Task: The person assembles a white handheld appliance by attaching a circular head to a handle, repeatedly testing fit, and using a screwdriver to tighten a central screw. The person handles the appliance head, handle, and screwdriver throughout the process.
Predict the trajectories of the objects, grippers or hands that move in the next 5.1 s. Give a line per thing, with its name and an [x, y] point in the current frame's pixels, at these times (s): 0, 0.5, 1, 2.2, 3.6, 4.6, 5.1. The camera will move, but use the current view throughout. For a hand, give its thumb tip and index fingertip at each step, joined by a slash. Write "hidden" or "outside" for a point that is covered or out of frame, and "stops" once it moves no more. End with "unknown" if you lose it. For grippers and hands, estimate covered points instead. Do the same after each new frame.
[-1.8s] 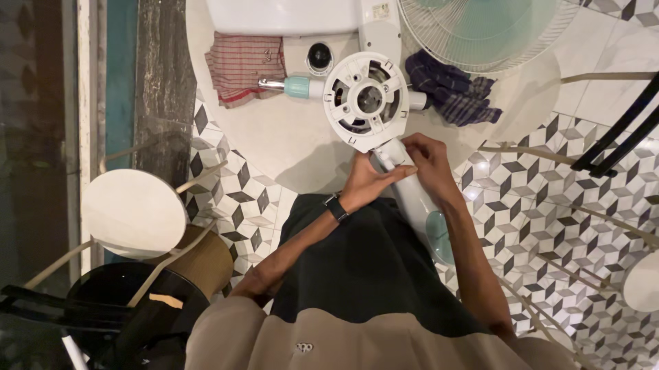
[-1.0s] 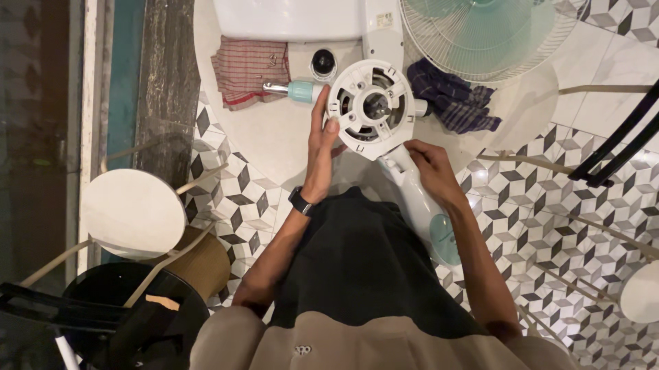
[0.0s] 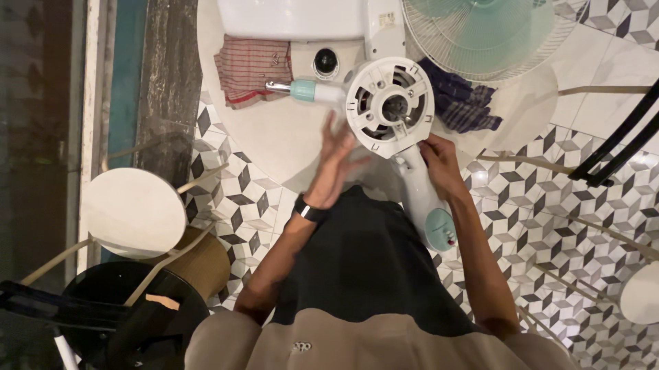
white fan motor head with handle: [399, 140] [390, 139] [376, 141] [373, 148] [393, 153] stops
left hand: [347, 140]/[334, 113] [382, 142]/[391, 132] [368, 137]/[376, 127] [405, 164]/[405, 149] [416, 171]/[413, 152] [419, 172]/[416, 155] [420, 172]/[415, 150]
right hand: [418, 144]/[407, 136] [408, 141]/[398, 134] [408, 134]/[399, 132] [417, 135]/[418, 135] [376, 62]/[381, 60] [378, 65]/[380, 60] [376, 104]/[371, 92]

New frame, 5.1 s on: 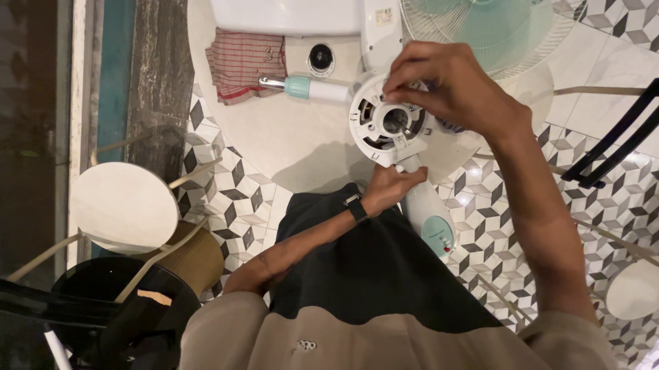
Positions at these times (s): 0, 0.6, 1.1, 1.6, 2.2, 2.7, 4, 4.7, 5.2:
white fan motor head with handle: [402, 151] [404, 152] [403, 152] [403, 151] [403, 152] [393, 138] [377, 129] [377, 136] [377, 136]
left hand: [426, 171]/[421, 148] [427, 173]/[422, 150] [425, 173]/[421, 151] [427, 172]/[421, 147] [424, 175]/[418, 152] [415, 162]/[408, 143] [408, 152]/[399, 135] [396, 161]/[394, 152] [395, 161]/[395, 153]
right hand: [387, 102]/[383, 88] [389, 109]/[384, 95] [389, 103]/[383, 91] [388, 100]/[367, 73] [386, 100]/[369, 76] [455, 54]/[433, 24] [388, 183]/[390, 142] [354, 164]/[385, 49] [356, 163]/[384, 49]

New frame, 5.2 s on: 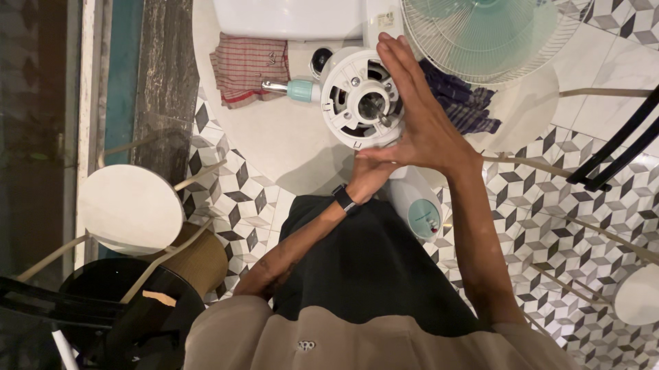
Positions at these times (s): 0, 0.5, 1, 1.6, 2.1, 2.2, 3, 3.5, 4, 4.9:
green-handled screwdriver: hidden hidden hidden hidden [435, 95] [435, 95] [447, 102] [496, 100] [472, 97] [426, 105]
dark purple plaid cloth: [464, 103] [454, 92] [453, 93] [454, 101] [452, 136] stops
left hand: [398, 163]/[397, 154] [406, 156]/[399, 141] [403, 155]/[394, 136] [402, 153]/[393, 135] [403, 153]/[393, 133] [402, 153]/[391, 132] [403, 153]/[393, 136] [403, 156]/[394, 139] [412, 161]/[402, 144] [414, 161]/[404, 143]
right hand: [356, 163]/[382, 49] [452, 96]/[472, 80] [446, 109]/[459, 91] [449, 127]/[453, 114] [454, 101]/[454, 89] [448, 103]/[442, 88] [460, 113]/[464, 99] [505, 123]/[527, 94] [498, 119]/[509, 89] [453, 125]/[461, 92]

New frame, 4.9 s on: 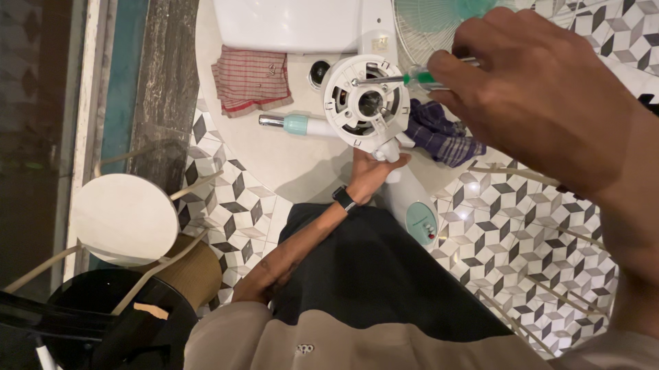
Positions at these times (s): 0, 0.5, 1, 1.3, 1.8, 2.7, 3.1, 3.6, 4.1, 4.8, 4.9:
green-handled screwdriver: [412, 78] [412, 81] [398, 59] [399, 61] [395, 59] [394, 62] [392, 62] [388, 66] [389, 65] [390, 65] [383, 69]
right hand: [438, 100]/[443, 68] [462, 79]/[443, 56] [421, 54]/[412, 9] [408, 71]/[410, 20] [414, 53]/[413, 19] [403, 68]/[412, 33] [412, 54]/[416, 30] [398, 56]/[412, 32] [402, 57]/[417, 31] [406, 55]/[412, 24] [397, 60]/[418, 30]

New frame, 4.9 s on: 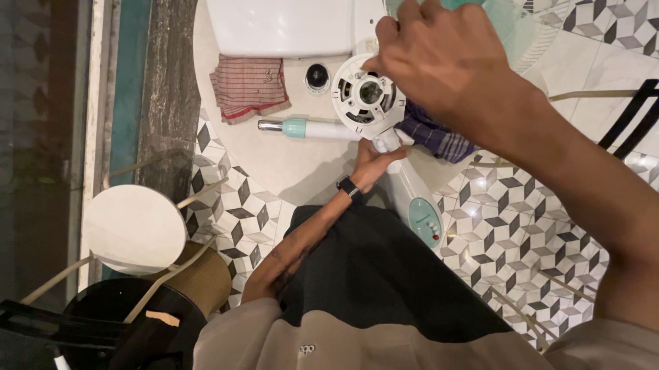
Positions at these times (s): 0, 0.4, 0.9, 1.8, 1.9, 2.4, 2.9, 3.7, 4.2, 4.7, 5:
right hand: [382, 62]/[400, 30] [372, 71]/[404, 42] [388, 64]/[398, 36] [376, 78]/[394, 31] [390, 63]/[386, 23] [396, 52]/[383, 24] [394, 57]/[382, 31] [376, 88]/[379, 65] [368, 90]/[371, 64] [366, 82]/[375, 70] [374, 87]/[374, 65]

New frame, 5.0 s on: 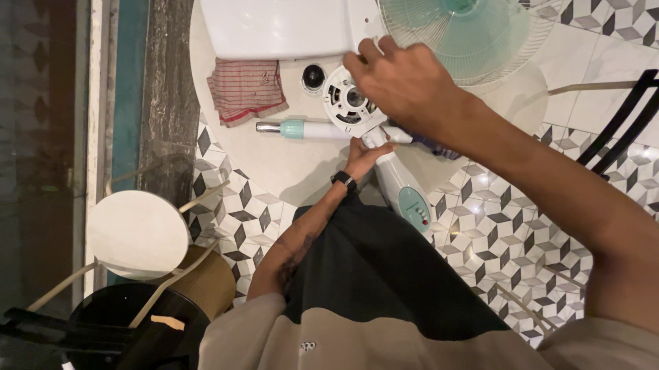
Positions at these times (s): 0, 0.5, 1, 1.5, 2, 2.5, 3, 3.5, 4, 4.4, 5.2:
green-handled screwdriver: hidden [393, 82] [395, 82] [394, 82] [395, 78] [388, 82] [380, 83] [379, 83] [383, 83] [381, 82] [378, 81]
right hand: [367, 80]/[366, 59] [400, 93]/[412, 70] [400, 91]/[413, 71] [395, 90]/[411, 71] [399, 84]/[422, 69] [411, 82]/[406, 65] [385, 85]/[405, 70] [383, 88]/[405, 71] [385, 92]/[415, 72] [385, 90]/[404, 70] [381, 84]/[412, 75]

